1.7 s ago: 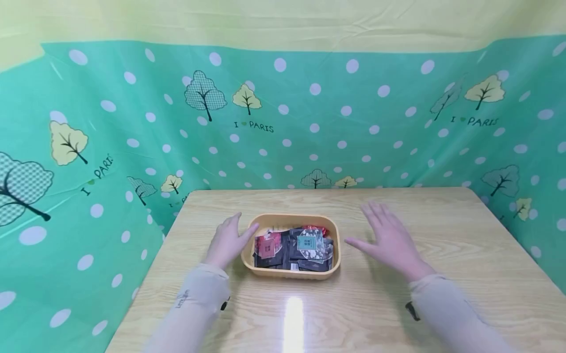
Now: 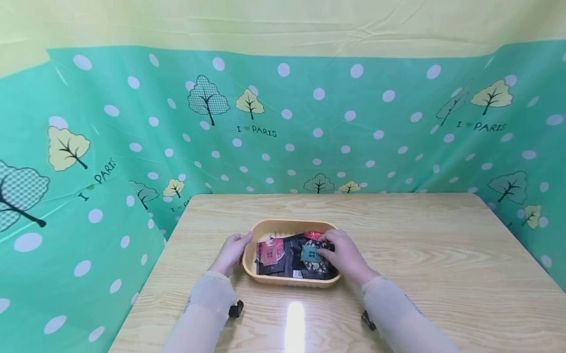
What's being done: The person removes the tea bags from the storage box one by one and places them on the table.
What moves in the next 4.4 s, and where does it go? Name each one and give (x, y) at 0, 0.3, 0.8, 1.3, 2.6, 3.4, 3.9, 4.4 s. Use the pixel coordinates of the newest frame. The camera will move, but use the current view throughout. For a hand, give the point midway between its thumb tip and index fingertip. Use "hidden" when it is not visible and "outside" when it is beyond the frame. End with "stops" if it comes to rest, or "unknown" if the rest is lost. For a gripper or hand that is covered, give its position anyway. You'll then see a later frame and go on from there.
black tea bag with green label: (312, 254) (316, 250) (337, 234) (360, 233) (362, 248) stops
right hand: (314, 248) (321, 244) (347, 230) (367, 228) (368, 240) (366, 246) stops

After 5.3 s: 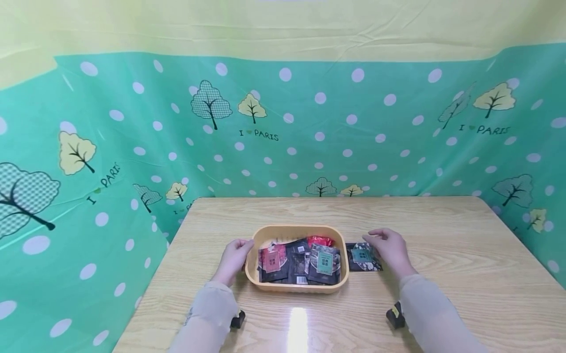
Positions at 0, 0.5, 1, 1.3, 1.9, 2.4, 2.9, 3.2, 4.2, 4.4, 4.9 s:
black tea bag with green label: (324, 262) (324, 262) (323, 262) (322, 263) (322, 263) (321, 265) (321, 266) (321, 266) (321, 261) (321, 257) (340, 235)
right hand: (365, 236) (338, 237) (321, 252) (316, 255) (317, 258) (317, 262) (315, 263) (315, 264) (316, 254) (320, 249) (346, 232)

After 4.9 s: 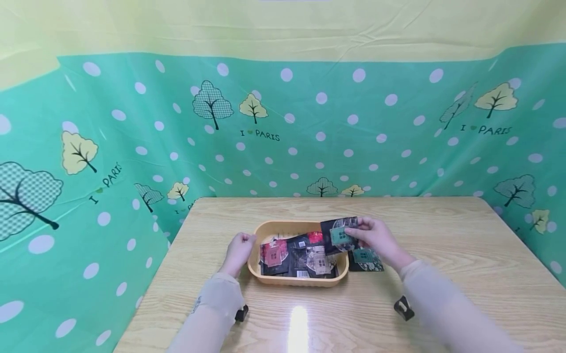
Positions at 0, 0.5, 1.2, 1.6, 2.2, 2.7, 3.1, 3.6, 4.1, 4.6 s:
black tea bag with green label: (341, 235) (382, 235) (397, 254) stops
right hand: (346, 232) (387, 234) (404, 254) (406, 251) (405, 249) (405, 249) (406, 246) (383, 232) (340, 234) (320, 250)

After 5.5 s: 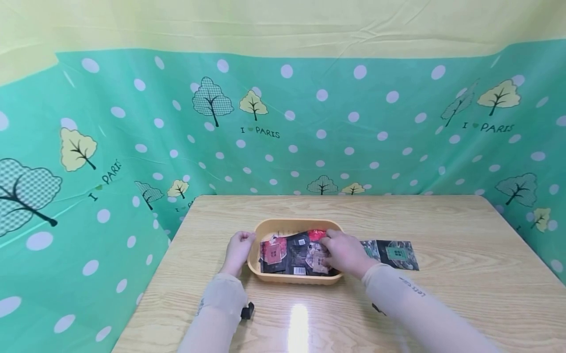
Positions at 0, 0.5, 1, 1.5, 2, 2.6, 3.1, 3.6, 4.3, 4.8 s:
black tea bag with pale pink label: (317, 259) (319, 259) (320, 259) (323, 255) (332, 240) (355, 230) (382, 229) (404, 234) (427, 247) (432, 253)
right hand: (320, 257) (321, 254) (320, 257) (322, 255) (335, 240) (359, 234) (387, 231) (409, 237) (429, 251) (441, 255)

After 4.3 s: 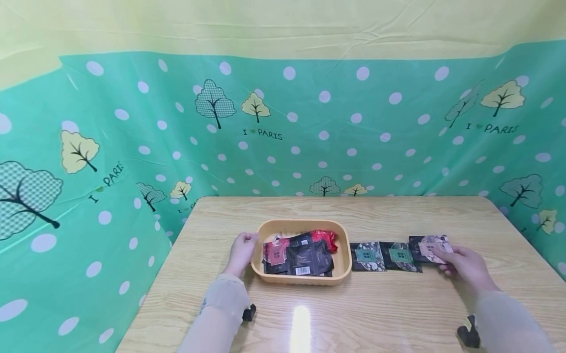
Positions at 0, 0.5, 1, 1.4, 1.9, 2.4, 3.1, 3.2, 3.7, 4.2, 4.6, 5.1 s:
right hand: (433, 253) (445, 257) (448, 259) (447, 261) (449, 259) (448, 257) (401, 236) (391, 235) (348, 241) (325, 249) (316, 254) (312, 255)

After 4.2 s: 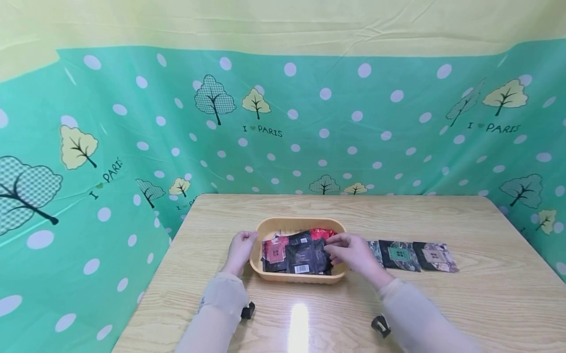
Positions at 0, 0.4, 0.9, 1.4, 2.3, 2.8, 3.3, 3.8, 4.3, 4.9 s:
black tea bag with barcode: (308, 257) (307, 257) (305, 259) (299, 259) (299, 259) (298, 258) stops
right hand: (324, 247) (316, 253) (312, 253) (306, 253) stops

